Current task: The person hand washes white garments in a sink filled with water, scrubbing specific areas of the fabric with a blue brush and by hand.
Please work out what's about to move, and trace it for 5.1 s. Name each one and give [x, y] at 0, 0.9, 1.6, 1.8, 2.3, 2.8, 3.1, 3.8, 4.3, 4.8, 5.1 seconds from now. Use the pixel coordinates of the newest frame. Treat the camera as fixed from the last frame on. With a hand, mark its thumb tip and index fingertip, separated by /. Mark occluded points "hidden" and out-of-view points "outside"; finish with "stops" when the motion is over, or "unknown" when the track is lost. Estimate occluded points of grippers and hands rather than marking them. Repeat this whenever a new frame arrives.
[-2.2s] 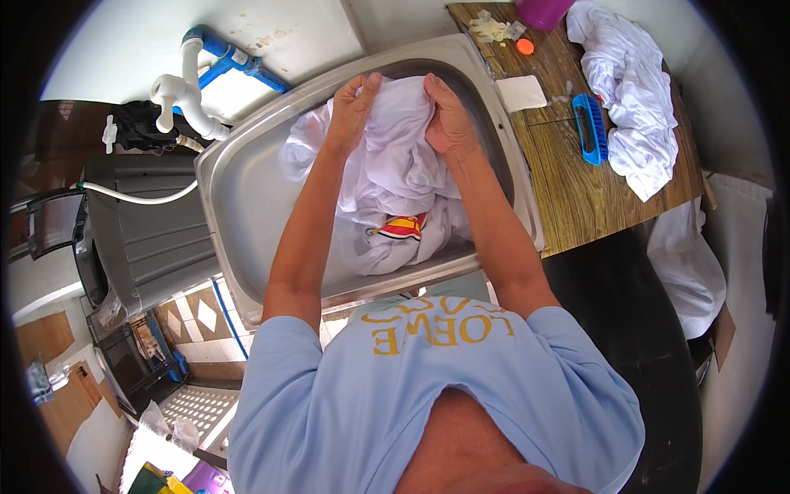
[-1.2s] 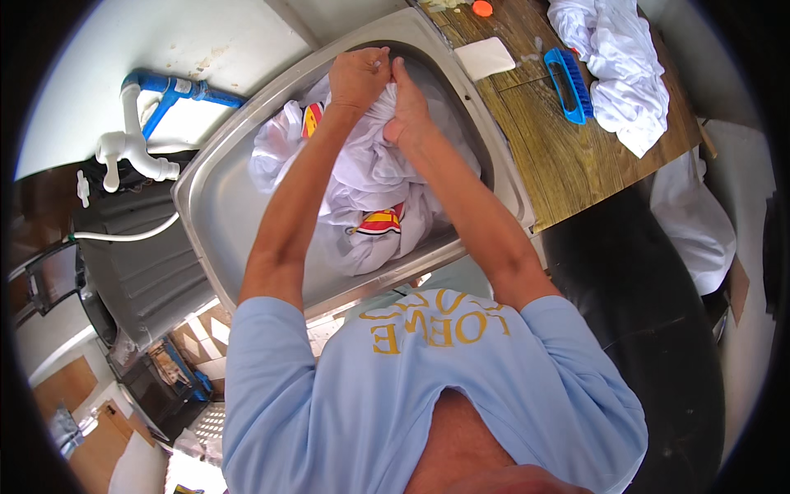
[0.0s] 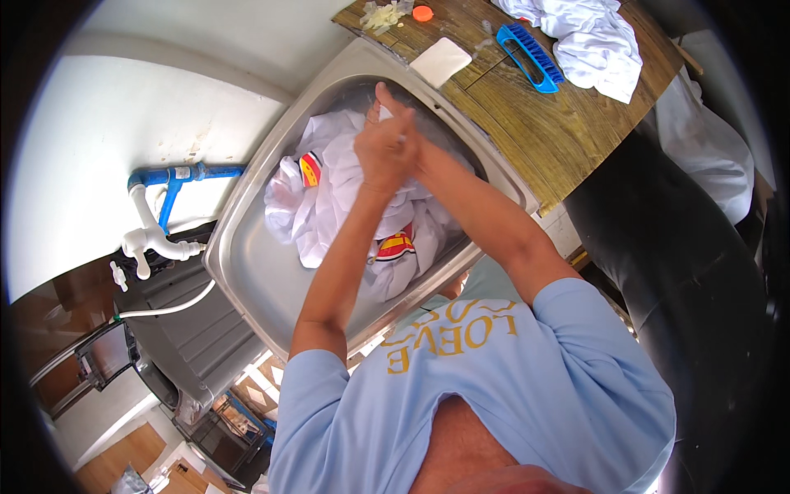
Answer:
white garment with red and yellow trim: [358, 204] [388, 181] [399, 178] [403, 179] stops
left hand: [384, 111]/[380, 119] [415, 82]/[401, 89] [461, 95]/[462, 95] [462, 97]/[460, 94] [455, 97]/[455, 92] stops
right hand: [375, 88]/[358, 106] [469, 111]/[474, 104] [487, 121]/[482, 102] stops

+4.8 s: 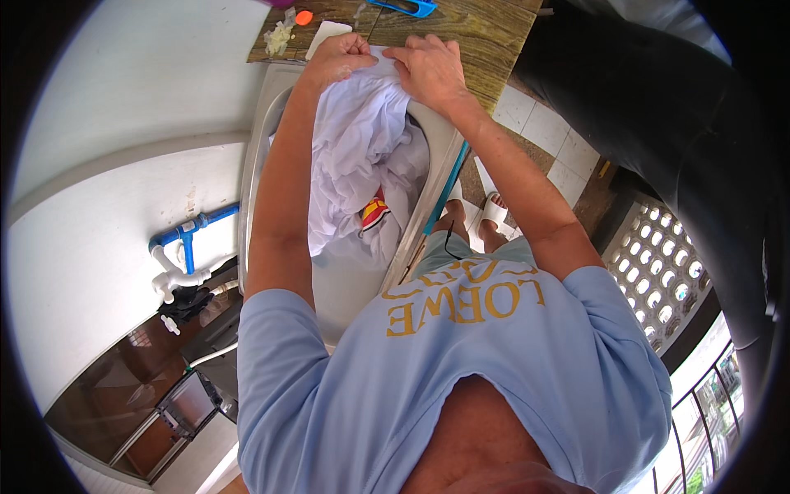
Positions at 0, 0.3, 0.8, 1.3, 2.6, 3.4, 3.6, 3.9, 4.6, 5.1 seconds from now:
white garment with red and yellow trim: [360, 151] [362, 149] [360, 150] [361, 151] [362, 150] [339, 160] [325, 169] [347, 184] [343, 181] [351, 185]
left hand: [369, 61]/[367, 56] [371, 60]/[367, 57] [370, 59]/[366, 56] [371, 60]/[367, 56] [369, 62]/[363, 57] [303, 89]/[302, 85] [252, 124]/[258, 129] [297, 137]/[293, 141] [284, 141]/[292, 140] [294, 110]/[301, 115]
right hand: [405, 64]/[389, 57] [405, 65]/[388, 57] [404, 65]/[389, 56] [403, 61]/[387, 55] [404, 65]/[389, 56] [347, 67]/[327, 44] [311, 89]/[301, 80] [321, 115]/[324, 106] [307, 98]/[308, 104] [297, 110]/[293, 124]

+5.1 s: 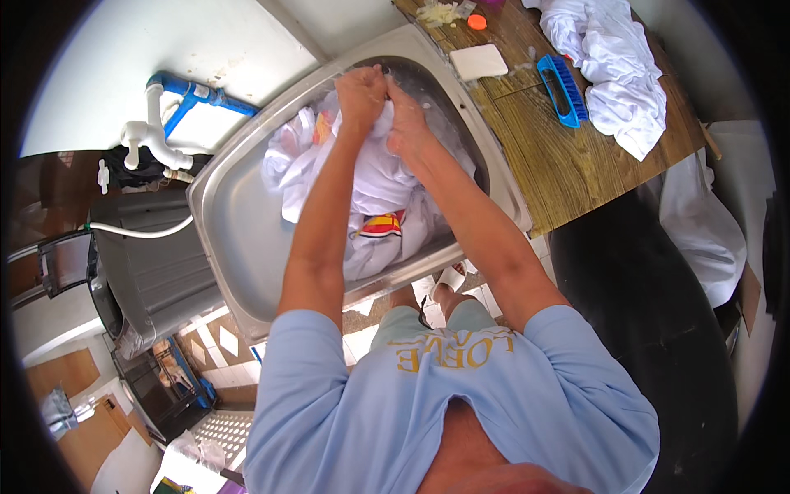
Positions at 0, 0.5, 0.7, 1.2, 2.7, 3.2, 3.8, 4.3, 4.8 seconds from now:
white garment with red and yellow trim: [377, 179] [363, 177] [365, 182] [375, 181] [373, 174] [361, 170] [371, 174] [372, 169] [368, 163]
left hand: [396, 76]/[395, 86] [402, 75]/[399, 87] [371, 74]/[370, 91] [410, 73]/[401, 89] [376, 62]/[370, 77] [413, 70]/[412, 75] [381, 67]/[375, 87] [380, 98]/[388, 97] [362, 82]/[371, 81]
right hand: [395, 77]/[379, 85] [412, 77]/[395, 87] [402, 76]/[381, 90] [403, 76]/[386, 84] [421, 60]/[405, 78] [441, 74]/[410, 79] [425, 61]/[409, 80] [434, 51]/[418, 72] [405, 64]/[409, 69]

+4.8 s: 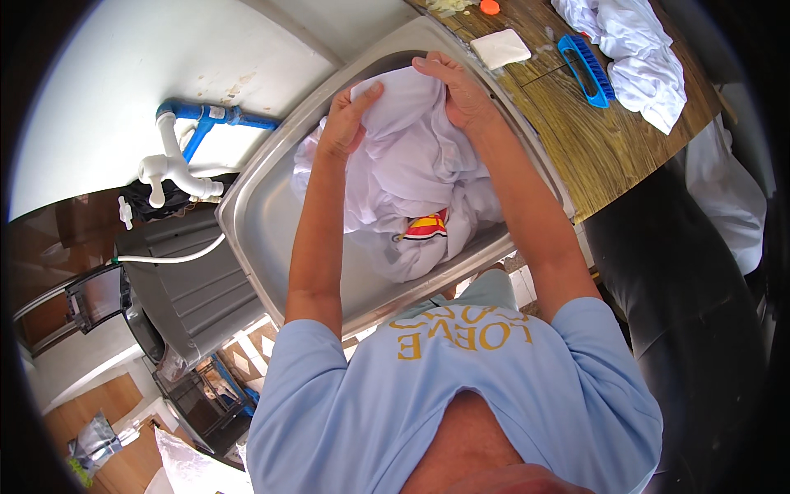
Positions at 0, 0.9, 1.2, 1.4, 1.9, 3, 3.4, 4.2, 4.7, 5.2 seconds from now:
white garment with red and yellow trim: [400, 167] [403, 183] [398, 170] [380, 178] [396, 178] [402, 172] [403, 170] [401, 170] [408, 170] [394, 156]
left hand: [378, 85]/[387, 83] [403, 104]/[392, 104] [376, 82]/[381, 84] [437, 84]/[439, 92] [430, 76]/[428, 85] [393, 95]/[401, 92] [382, 84]/[396, 88] [388, 95]/[393, 87] [445, 46]/[446, 38] [494, 70]/[491, 65]
right hand: [421, 61]/[425, 66] [425, 103]/[432, 92] [419, 65]/[405, 72] [430, 76]/[418, 84] [431, 69]/[413, 78] [445, 47]/[418, 63] [438, 46]/[413, 51] [431, 46]/[415, 50] [424, 63]/[404, 64] [434, 72]/[412, 70]

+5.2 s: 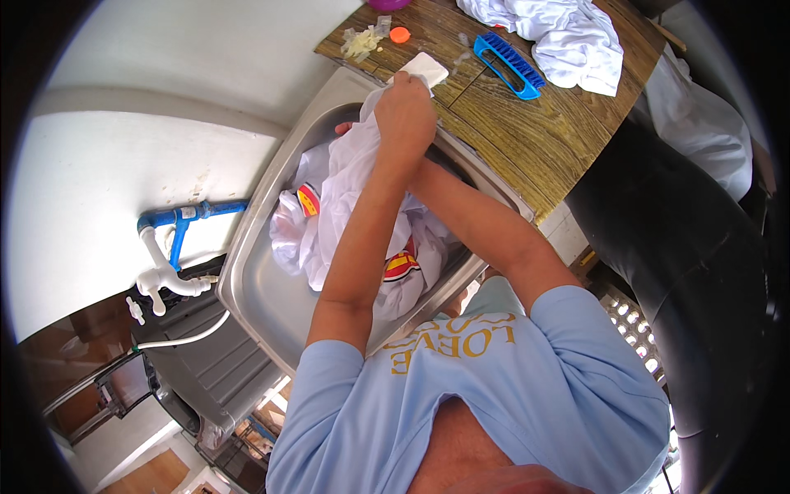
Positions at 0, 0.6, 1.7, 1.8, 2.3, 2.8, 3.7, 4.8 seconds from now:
white garment with red and yellow trim: [352, 210] [345, 215] [369, 226] [366, 230] [370, 232] [371, 232] [375, 221] [378, 233]
left hand: [419, 99]/[416, 94] [285, 132]/[295, 133] [344, 117]/[342, 122] [362, 119]/[358, 126] [357, 120]/[357, 130] [336, 116]/[337, 122] [326, 147]/[326, 161] [340, 129]/[342, 129]
right hand: [366, 119]/[346, 123] [340, 109]/[334, 115] [359, 105]/[357, 127] [366, 106]/[364, 127] [368, 100]/[362, 126] [367, 108]/[356, 133] [355, 111]/[357, 132] [348, 118]/[341, 132]

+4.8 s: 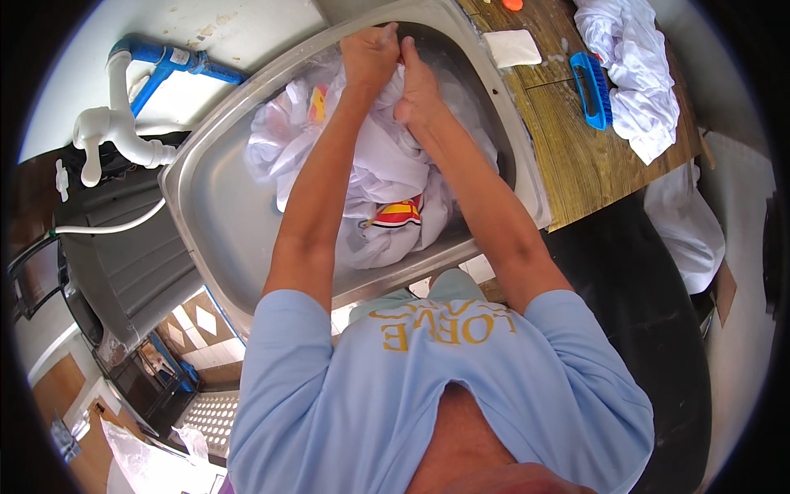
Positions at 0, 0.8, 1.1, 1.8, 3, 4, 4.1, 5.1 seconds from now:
white garment with red and yellow trim: [380, 167] [380, 159] [375, 165] [379, 154] [384, 149] [379, 154] [378, 157] [384, 153]
left hand: [405, 45]/[406, 46] [355, 34]/[362, 53] [397, 42]/[391, 50] [351, 67]/[348, 85] [327, 47]/[333, 48] [400, 54]/[399, 63] [416, 60]/[413, 69] [323, 37]/[329, 74]
right hand: [414, 40]/[393, 49] [417, 44]/[400, 65] [411, 49]/[389, 67] [429, 25]/[407, 46] [430, 54]/[429, 38] [419, 43]/[398, 50] [417, 47]/[396, 52] [452, 27]/[424, 39]

